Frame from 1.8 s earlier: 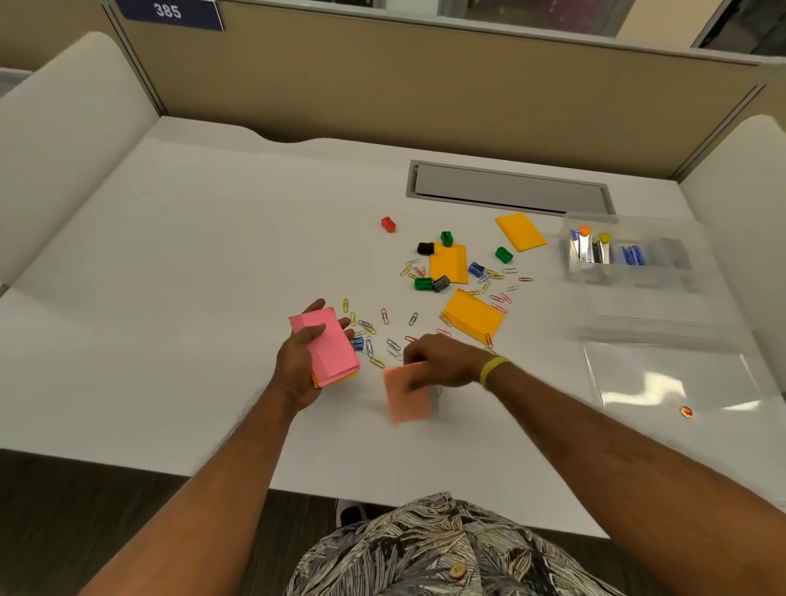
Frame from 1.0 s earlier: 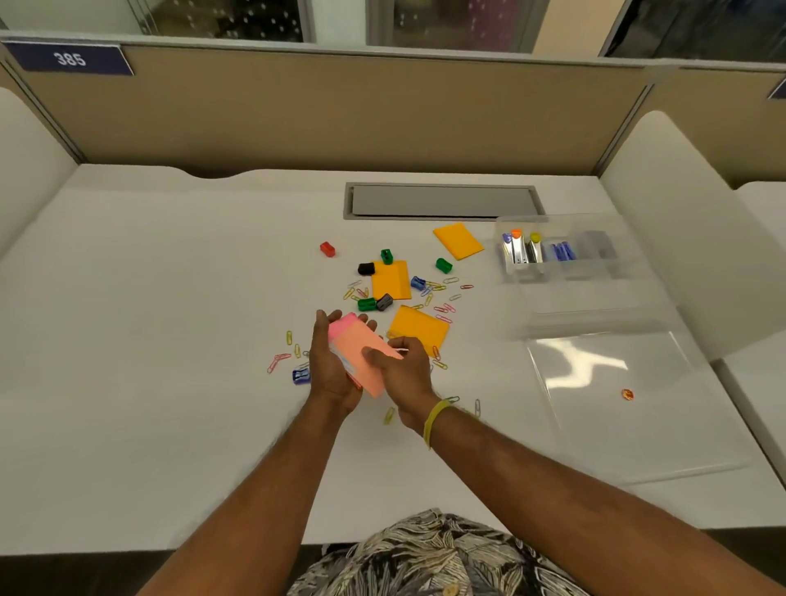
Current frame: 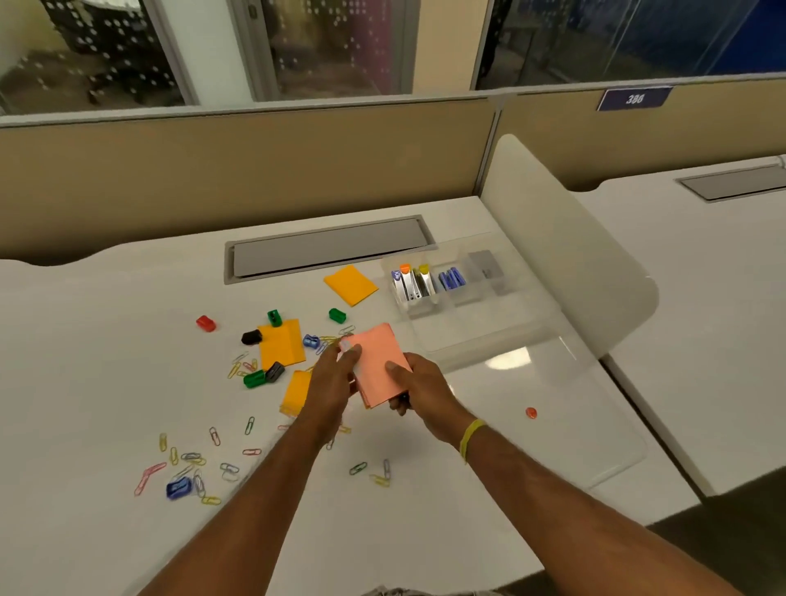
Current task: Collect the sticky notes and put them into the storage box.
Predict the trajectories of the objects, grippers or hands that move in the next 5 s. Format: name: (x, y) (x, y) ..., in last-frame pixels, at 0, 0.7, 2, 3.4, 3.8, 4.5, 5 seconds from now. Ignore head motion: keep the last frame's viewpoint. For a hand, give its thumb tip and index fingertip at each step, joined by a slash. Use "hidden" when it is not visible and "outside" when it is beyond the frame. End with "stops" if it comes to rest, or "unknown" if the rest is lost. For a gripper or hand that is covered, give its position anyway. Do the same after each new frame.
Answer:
peach sticky note pad: (377, 364) (514, 285) (517, 304) stops
orange sticky note pad: (296, 393) (296, 393) (296, 393) (298, 387) (277, 368) (178, 369) (181, 372)
left hand: (358, 345)/(354, 334) (399, 326)/(393, 315) (368, 352)/(358, 337) (265, 398)/(246, 372) (266, 352)/(266, 340) (178, 356)/(187, 345) (179, 358)/(190, 348)
right hand: (396, 357)/(390, 363) (532, 289)/(526, 283) (443, 333)/(459, 302) (310, 401)/(318, 381) (276, 373)/(278, 361) (275, 340)/(274, 336) (264, 320)/(262, 313)

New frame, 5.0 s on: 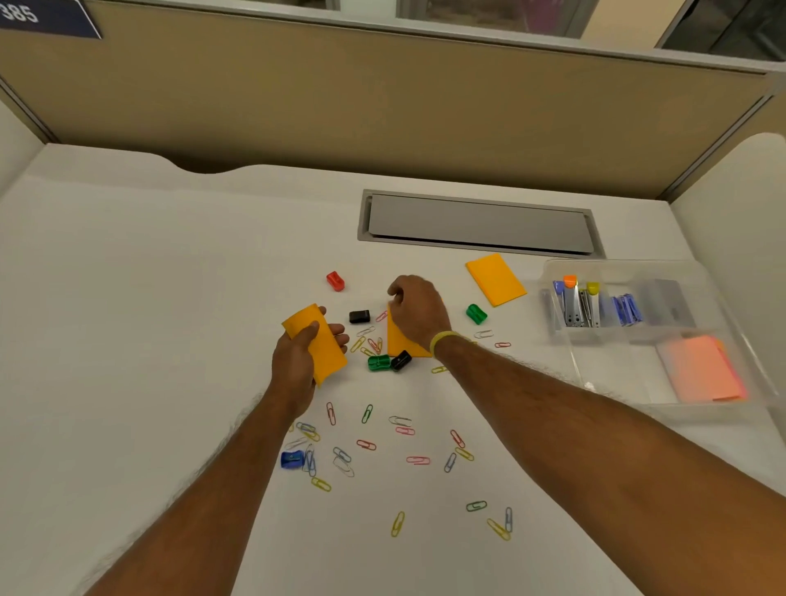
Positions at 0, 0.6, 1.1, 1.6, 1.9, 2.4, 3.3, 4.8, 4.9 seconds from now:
orange sticky note pad: (495, 279) (495, 279) (495, 279) (495, 279) (495, 279) (495, 279) (495, 279) (489, 262) (481, 275)
green pencil sharpener: (392, 291) (374, 285) stops
dark grey pencil sharpener: (400, 360) (400, 360) (401, 361) (409, 388) stops
left hand: (314, 325)/(322, 312) (310, 329)/(319, 318) (312, 326)/(321, 313) (314, 328)/(323, 316) (317, 330)/(326, 318) (311, 321)/(317, 310) (369, 286)/(404, 295) (388, 300)/(404, 293) (396, 298)/(415, 294)
right hand: (398, 299)/(397, 290) (376, 293)/(378, 274) (403, 374)/(397, 352) (406, 375)/(407, 344) (413, 352)/(408, 290) (407, 329)/(410, 301) (404, 291)/(410, 269) (493, 256)/(498, 254) (490, 263)/(489, 260)

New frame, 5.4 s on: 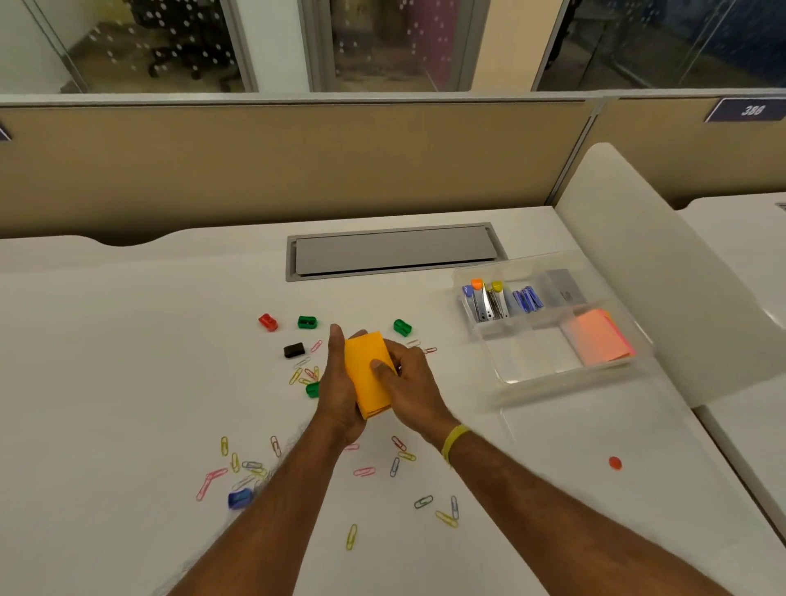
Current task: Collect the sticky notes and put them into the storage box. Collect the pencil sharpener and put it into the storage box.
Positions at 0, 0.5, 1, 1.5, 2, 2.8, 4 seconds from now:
orange sticky note pad: (370, 374) (413, 398) (604, 319) (595, 331) stops
left hand: (344, 334)/(370, 335) (401, 369)/(411, 353) (440, 358)/(443, 358) (473, 364)/(470, 358) (460, 362)/(456, 355) (429, 443)/(392, 374) (251, 499)/(255, 470)
right hand: (374, 359)/(381, 340) (427, 392)/(425, 385) (632, 324)/(631, 314) (621, 331)/(617, 323) (629, 339)/(623, 331) (445, 428)/(457, 359) (344, 411)/(331, 391)

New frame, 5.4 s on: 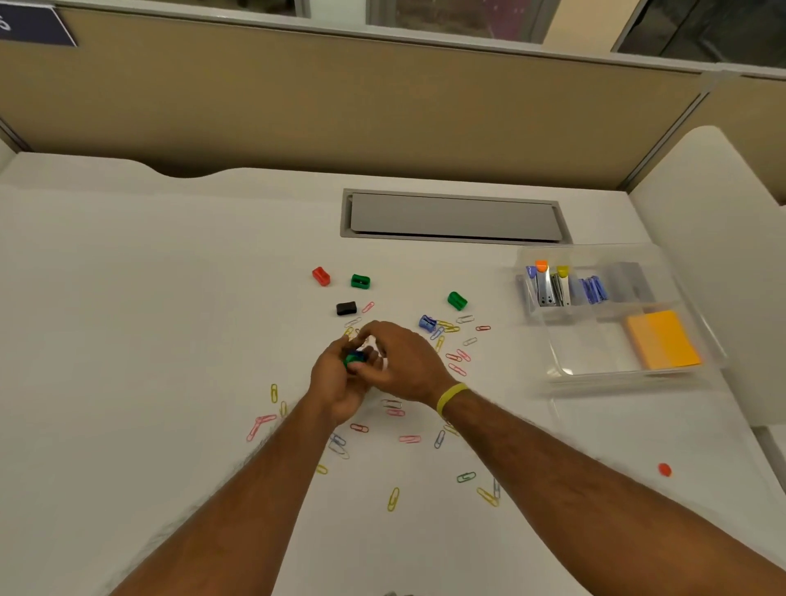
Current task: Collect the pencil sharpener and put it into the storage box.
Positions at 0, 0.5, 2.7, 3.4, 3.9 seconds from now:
green pencil sharpener: (352, 359) (362, 358) (581, 345) hidden hidden
blue pencil sharpener: (427, 323) (428, 317) (591, 332) hidden hidden
left hand: (355, 339)/(372, 340) (363, 333)/(377, 337) (610, 307)/(615, 309) (559, 332)/(528, 302) (431, 396)/(396, 331)
right hand: (361, 356)/(366, 337) (424, 320)/(431, 315) (613, 301)/(579, 302) (579, 324)/(587, 307) (440, 378)/(463, 317)

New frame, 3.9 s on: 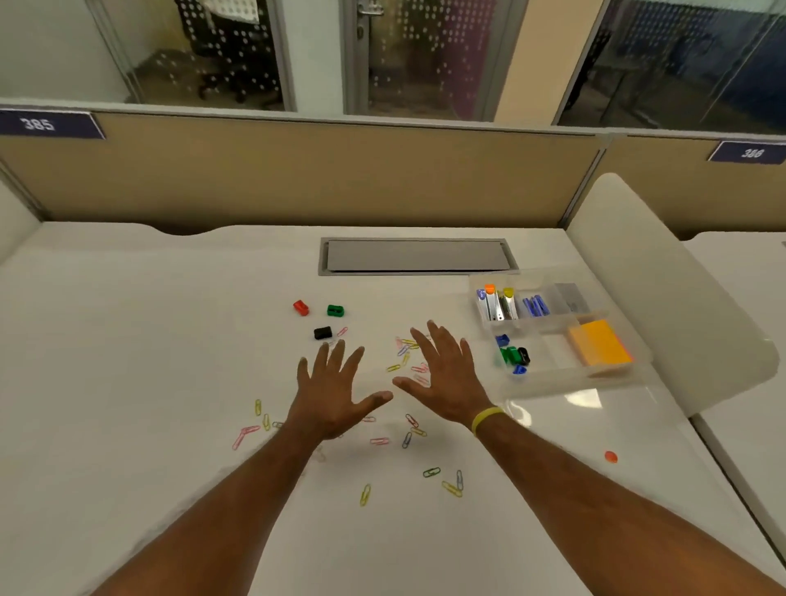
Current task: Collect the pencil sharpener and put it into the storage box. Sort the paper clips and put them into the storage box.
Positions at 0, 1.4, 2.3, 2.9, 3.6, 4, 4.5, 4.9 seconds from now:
red pencil sharpener: (301, 307) (306, 313) (315, 311) (378, 346) (470, 389) (513, 341) (496, 344) (496, 344)
green pencil sharpener: (335, 311) hidden (336, 312) (383, 336) (483, 365) (532, 327) (504, 336) (504, 336)
black pencil sharpener: (323, 333) (323, 313) (361, 334) (390, 350) hidden hidden hidden (529, 359)
left hand: (387, 390)/(360, 343) (293, 319)/(304, 290) (311, 307)/(310, 299) (381, 351)/(377, 339) (449, 388)/(437, 374) (444, 382)/(439, 367) (445, 376)/(422, 346) (433, 409)/(401, 347)
right hand: (397, 378)/(415, 327) (320, 308)/(310, 307) (331, 296)/(334, 304) (375, 328)/(367, 333) (468, 355)/(469, 366) (523, 320)/(525, 325) (520, 334)/(531, 317) (451, 386)/(469, 333)

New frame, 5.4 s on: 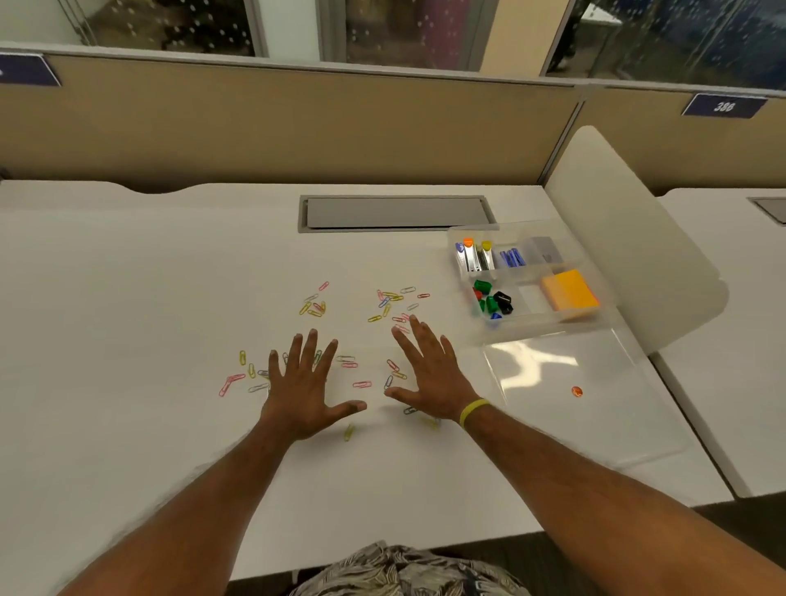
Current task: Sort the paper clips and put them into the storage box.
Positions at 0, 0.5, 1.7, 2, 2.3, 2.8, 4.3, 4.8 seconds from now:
bunch of coloured paper clips: (351, 372) (351, 372) (311, 377) (316, 376) (316, 374) (313, 379) (304, 374) (305, 374)
left hand: (363, 401)/(331, 337) (315, 414)/(279, 362) (309, 412)/(275, 360) (320, 410)/(285, 365) (319, 398)/(292, 356) (264, 382)/(254, 349) (295, 390)/(293, 355) (299, 392)/(302, 352)
right hand: (386, 390)/(397, 328) (369, 415)/(383, 355) (400, 420)/(434, 378) (357, 418)/(397, 373) (326, 405)/(350, 360) (338, 458)/(351, 428) (313, 385)/(316, 349) (299, 397)/(302, 355)

